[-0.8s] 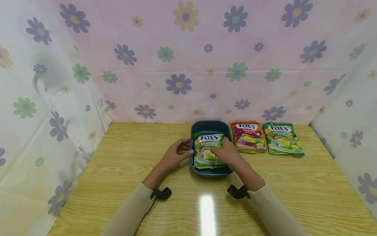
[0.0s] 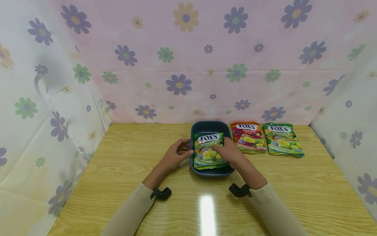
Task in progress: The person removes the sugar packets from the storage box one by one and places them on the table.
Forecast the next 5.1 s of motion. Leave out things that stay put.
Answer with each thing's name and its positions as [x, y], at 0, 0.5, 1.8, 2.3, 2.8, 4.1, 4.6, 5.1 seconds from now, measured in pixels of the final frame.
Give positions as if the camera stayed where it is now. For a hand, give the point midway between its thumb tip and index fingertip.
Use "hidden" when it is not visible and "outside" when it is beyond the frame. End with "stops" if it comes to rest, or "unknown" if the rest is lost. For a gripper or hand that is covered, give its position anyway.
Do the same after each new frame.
green Fox's candy packet: [210, 150] [210, 150] [210, 149] [212, 148] [218, 149] [242, 158] [253, 165] [260, 173]
right hand: [213, 142] [213, 141] [213, 142] [215, 142] [220, 143] [247, 147] [255, 153] [260, 161]

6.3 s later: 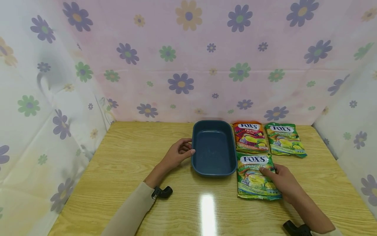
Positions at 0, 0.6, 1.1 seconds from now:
right hand: [256, 167] [264, 164] [268, 164]

